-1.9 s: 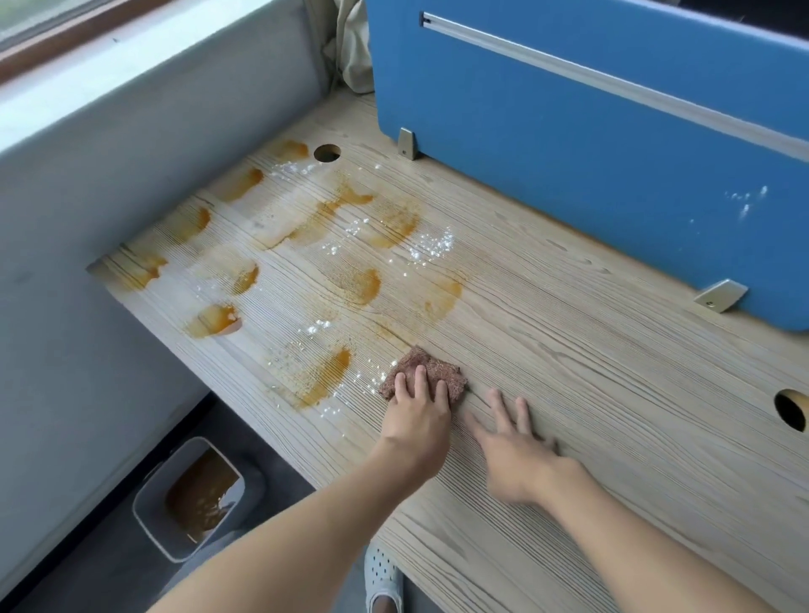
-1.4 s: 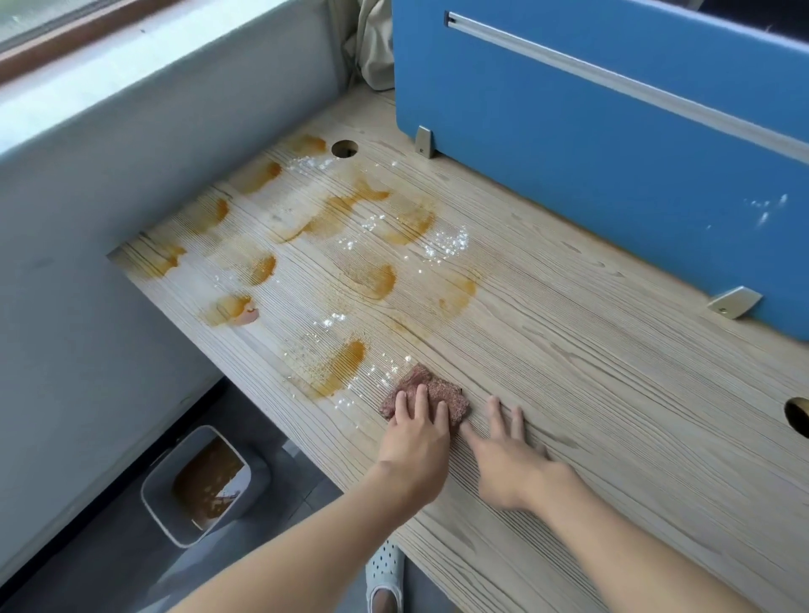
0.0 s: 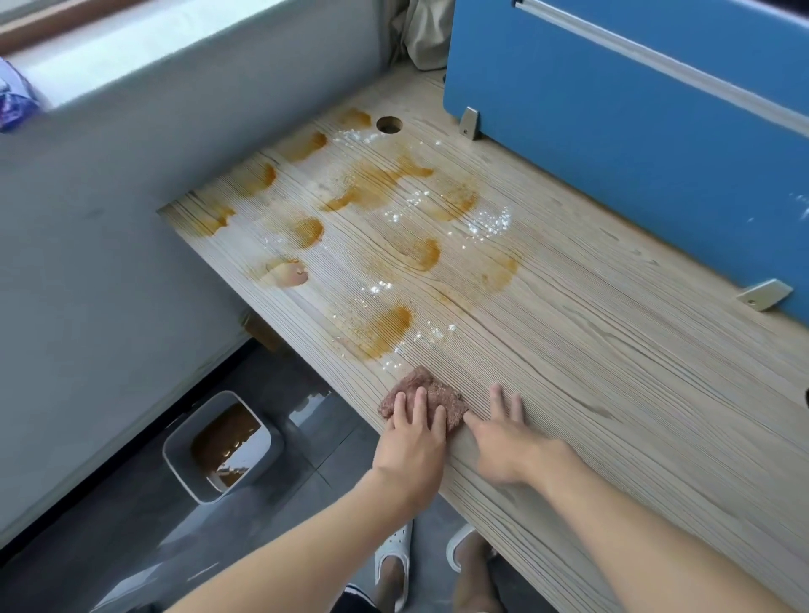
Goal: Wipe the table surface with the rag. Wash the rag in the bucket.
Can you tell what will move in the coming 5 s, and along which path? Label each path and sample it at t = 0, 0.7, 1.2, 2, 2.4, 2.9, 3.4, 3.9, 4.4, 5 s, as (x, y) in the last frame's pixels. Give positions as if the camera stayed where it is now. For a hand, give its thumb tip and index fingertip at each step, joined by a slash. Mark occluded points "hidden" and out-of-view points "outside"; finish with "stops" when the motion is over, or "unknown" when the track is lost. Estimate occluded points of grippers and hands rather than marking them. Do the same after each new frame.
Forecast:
pinkish-brown rag: (422, 397) (395, 407) (363, 392) (165, 439) (221, 445) (220, 440) stops
left hand: (425, 453)/(437, 395) (388, 450)/(409, 399) (348, 425)/(362, 408) (158, 445)/(171, 442) (199, 464)/(193, 456) (223, 452)/(207, 430) (232, 453)/(230, 448) (221, 438)/(217, 439) (206, 438)/(205, 438) (221, 435)/(214, 444)
right hand: (490, 450)/(469, 405) (498, 466)/(461, 406) (393, 454)/(378, 413) (167, 432)/(162, 450) (235, 420)/(232, 424) (249, 437)/(235, 431) (245, 429)/(244, 427) (222, 429)/(225, 428) (229, 429)/(227, 427) (230, 424)/(224, 421)

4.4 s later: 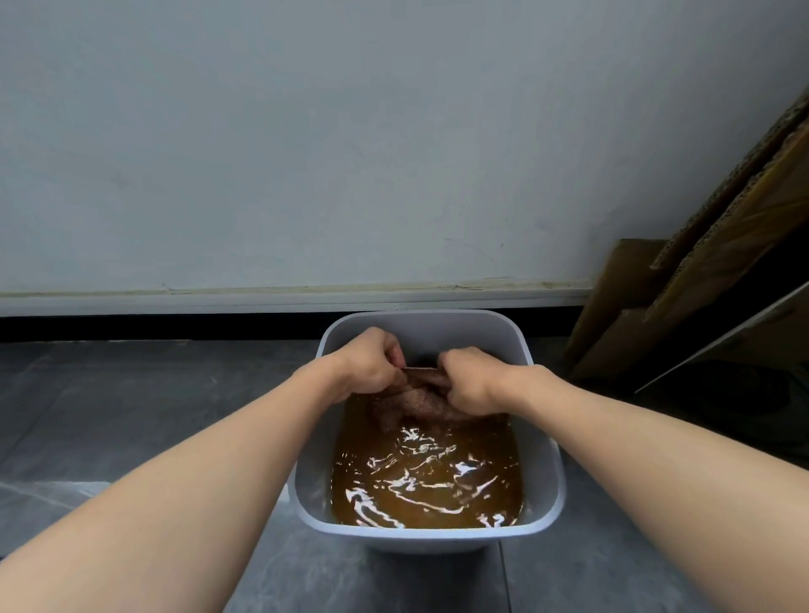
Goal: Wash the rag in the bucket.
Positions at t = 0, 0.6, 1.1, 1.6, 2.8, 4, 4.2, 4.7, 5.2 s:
pinkish-brown rag: (417, 397) (420, 392) (424, 405) hidden hidden (415, 449) (417, 435) (422, 402) (405, 444)
left hand: (402, 375)/(402, 372) (427, 394)/(405, 398) (409, 440)/(401, 392) (413, 438)/(408, 451) (418, 414)/(424, 425) (412, 420)/(423, 435) (403, 394)/(413, 405) (425, 425)/(411, 399) (410, 410)/(418, 417)
right hand: (448, 396)/(445, 390) (456, 390)/(449, 376) (464, 407)/(444, 373) (430, 447)/(432, 439) (422, 420)/(420, 415) (418, 403)/(413, 408) (410, 382)/(411, 389) (444, 428)/(441, 377) (413, 393)/(408, 408)

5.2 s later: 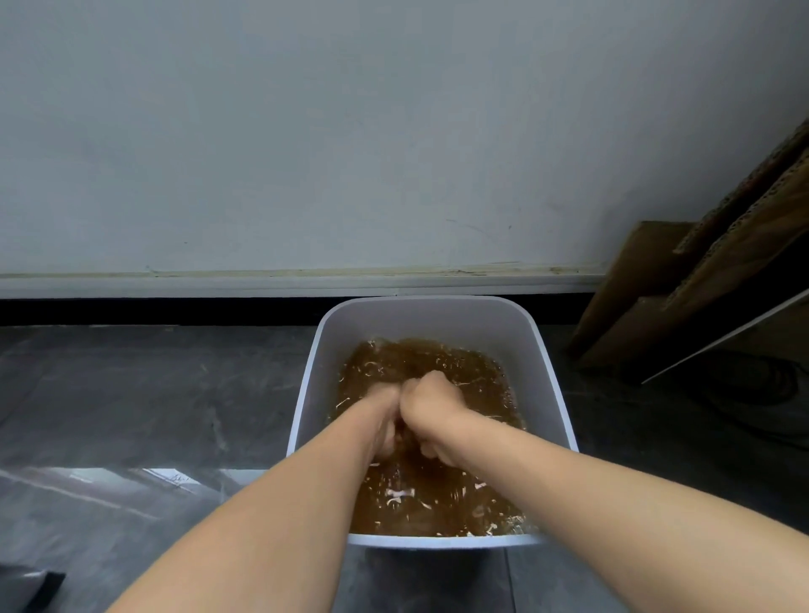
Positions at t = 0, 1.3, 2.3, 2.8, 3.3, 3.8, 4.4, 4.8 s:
pinkish-brown rag: (407, 437) (400, 437) (397, 436) (442, 408) (436, 402) (428, 411) (418, 423) (426, 403)
left hand: (412, 402)/(420, 409) (406, 387)/(419, 397) (407, 392)/(419, 409) (425, 413)/(442, 375) (406, 400)/(403, 371) (421, 438)/(399, 401) (425, 365)/(440, 391) (407, 432)/(397, 374)
right hand: (416, 384)/(410, 400) (413, 371)/(409, 387) (411, 378)/(412, 385) (434, 407)/(434, 364) (459, 378)/(451, 349) (448, 443)/(441, 425) (441, 368)/(432, 383) (457, 424)/(447, 387)

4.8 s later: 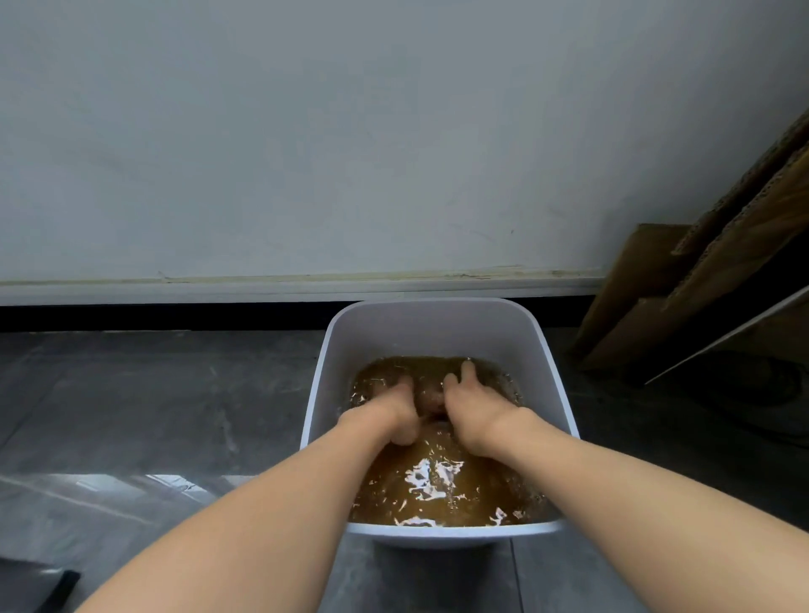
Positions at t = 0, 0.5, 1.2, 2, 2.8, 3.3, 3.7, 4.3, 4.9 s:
pinkish-brown rag: (432, 403) (406, 429) (436, 400) (431, 411) (417, 432) (439, 409) (433, 440) (438, 412) (441, 416)
left hand: (414, 432)/(403, 376) (414, 395)/(419, 406) (425, 418)/(393, 381) (424, 398)/(434, 401) (415, 398)/(428, 408) (424, 401)/(423, 397) (430, 409)/(439, 419) (413, 378)/(420, 382) (403, 441)/(412, 426)
right hand: (463, 423)/(453, 387) (423, 384)/(417, 404) (466, 424)/(461, 389) (452, 378)/(447, 392) (425, 387)/(421, 398) (456, 391)/(468, 358) (434, 393)/(430, 406) (454, 373)/(460, 378) (477, 427)/(461, 405)

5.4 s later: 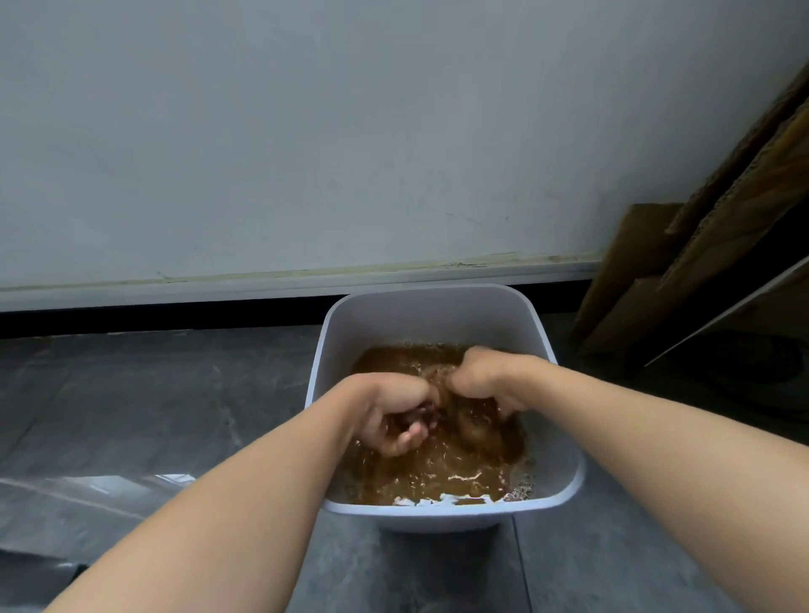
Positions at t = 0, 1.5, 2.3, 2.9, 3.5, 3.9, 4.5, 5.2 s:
pinkish-brown rag: (442, 406) (440, 369) (451, 386) (453, 373) (456, 360) (441, 356) (436, 351) (430, 345)
left hand: (439, 413)/(431, 426) (428, 379)/(429, 364) (439, 356)/(439, 351) (432, 398)/(442, 410) (454, 341)/(448, 335) (427, 355)/(429, 353) (440, 389)/(451, 396) (440, 338)/(441, 320)
right hand: (445, 383)/(452, 394) (427, 349)/(417, 367) (423, 393)/(423, 401) (457, 387)/(445, 355) (425, 363)/(416, 374) (438, 387)/(444, 390) (466, 364)/(450, 335) (448, 346)/(449, 325)

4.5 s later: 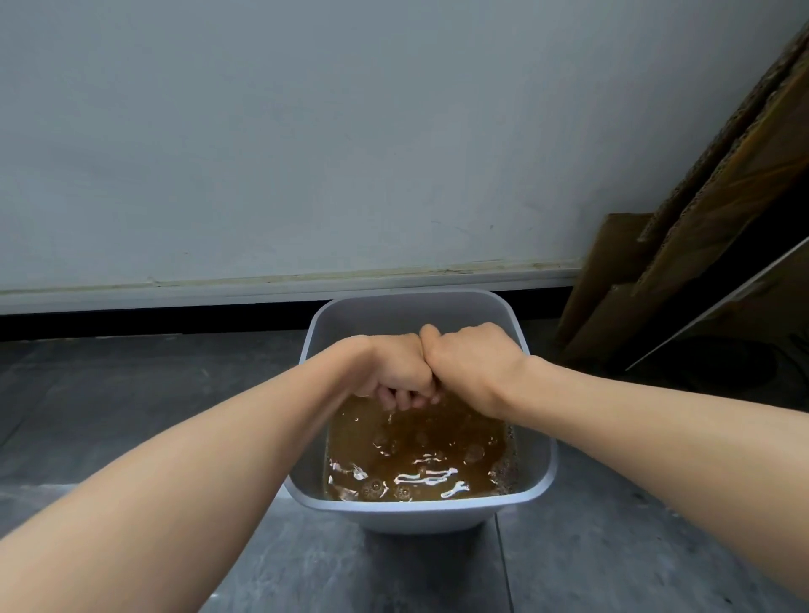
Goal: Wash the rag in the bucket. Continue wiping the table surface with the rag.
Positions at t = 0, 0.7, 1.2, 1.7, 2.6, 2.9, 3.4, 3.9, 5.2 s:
left hand: (423, 391)/(433, 398) (423, 341)/(423, 323) unknown
right hand: (448, 367)/(433, 339) (430, 349)/(432, 329) unknown

